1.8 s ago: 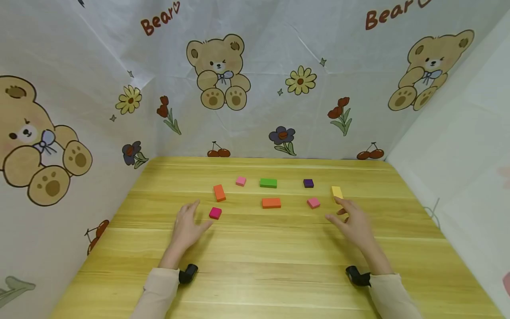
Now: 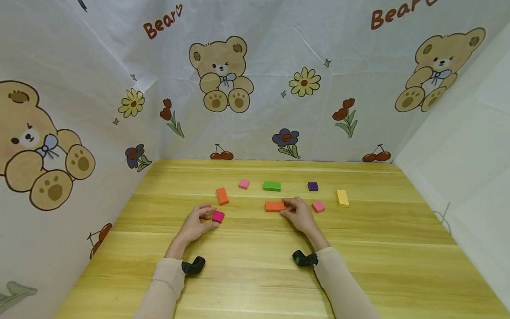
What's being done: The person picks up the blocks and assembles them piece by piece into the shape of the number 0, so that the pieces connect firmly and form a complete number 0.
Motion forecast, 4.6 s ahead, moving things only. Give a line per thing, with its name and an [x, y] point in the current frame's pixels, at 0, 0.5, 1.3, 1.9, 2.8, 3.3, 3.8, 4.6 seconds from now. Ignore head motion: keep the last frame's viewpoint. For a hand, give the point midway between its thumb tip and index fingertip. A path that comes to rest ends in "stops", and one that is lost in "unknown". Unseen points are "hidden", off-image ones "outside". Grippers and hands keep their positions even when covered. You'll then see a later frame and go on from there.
orange rectangular block: [275, 206] [274, 207] [275, 210] [278, 223] [270, 254] [268, 259] stops
magenta square block: [218, 216] [220, 218] [219, 217] [230, 228] [241, 244] [243, 248] [245, 252] [249, 252]
left hand: [219, 217] [219, 219] [220, 219] [230, 233] [242, 250] [244, 254] [246, 258] [250, 259]
right hand: [285, 207] [284, 208] [286, 211] [288, 226] [280, 256] [279, 263] stops

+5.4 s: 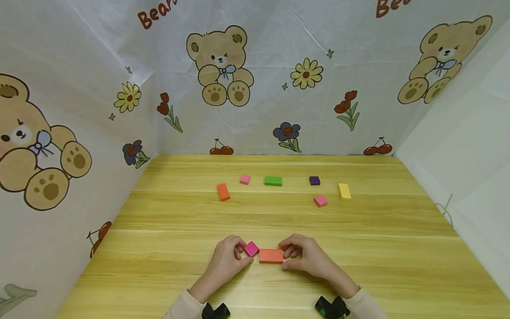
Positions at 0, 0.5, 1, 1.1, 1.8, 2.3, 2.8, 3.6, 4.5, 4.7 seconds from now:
pink square block: [320, 200] [320, 200] [320, 200] [320, 200] [321, 200] [321, 201] [316, 209] [296, 241] [290, 249] [289, 250]
right hand: [283, 257] [304, 228] [329, 198] [328, 199] [326, 202] [326, 203] [322, 213] [302, 245] [294, 253] [294, 253]

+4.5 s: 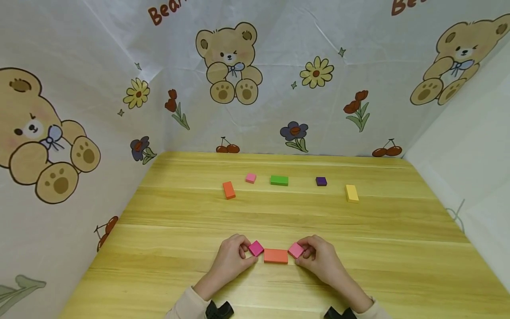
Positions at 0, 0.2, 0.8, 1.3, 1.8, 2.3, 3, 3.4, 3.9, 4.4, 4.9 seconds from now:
yellow rectangular block: [351, 192] [351, 192] [351, 192] [351, 192] [351, 192] [351, 192] [351, 193] [351, 193] [351, 192] [344, 198] [321, 208]
right hand: [300, 255] [299, 255] [299, 255] [309, 247] [354, 190] [360, 186] [357, 193] [357, 194] [357, 193] [349, 198] [326, 210]

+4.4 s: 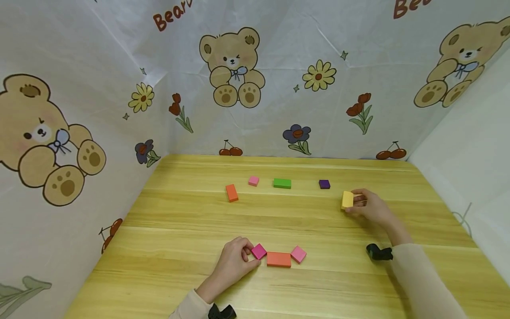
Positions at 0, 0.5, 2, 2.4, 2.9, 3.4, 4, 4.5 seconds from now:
yellow rectangular block: [347, 200] [323, 211] [301, 233] stops
right hand: [352, 201] [329, 212] [307, 235] [307, 235] [307, 233] [311, 239] [308, 245] [305, 247]

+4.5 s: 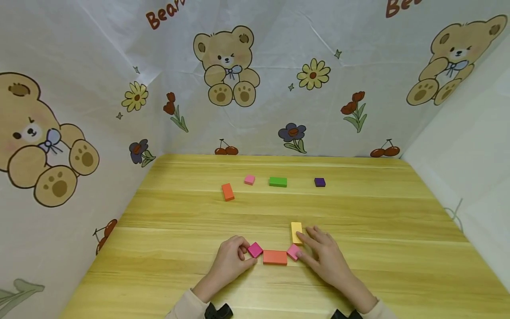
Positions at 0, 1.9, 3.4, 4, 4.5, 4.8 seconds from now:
orange rectangular block: [228, 192] [228, 192] [238, 205] [248, 222] [252, 227] [252, 230]
left hand: [257, 258] [228, 191] [239, 206] [249, 223] [252, 229] [254, 231]

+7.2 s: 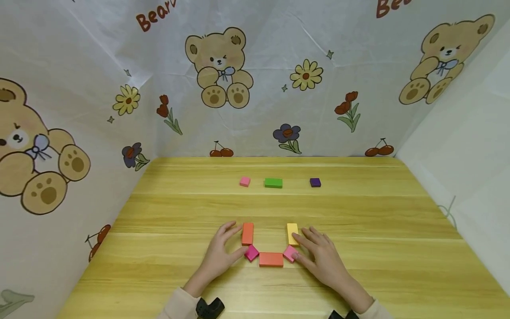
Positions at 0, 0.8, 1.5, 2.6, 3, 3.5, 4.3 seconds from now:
purple square block: [315, 183] [315, 183] [315, 183] [315, 183] [315, 183] [314, 182] [306, 189]

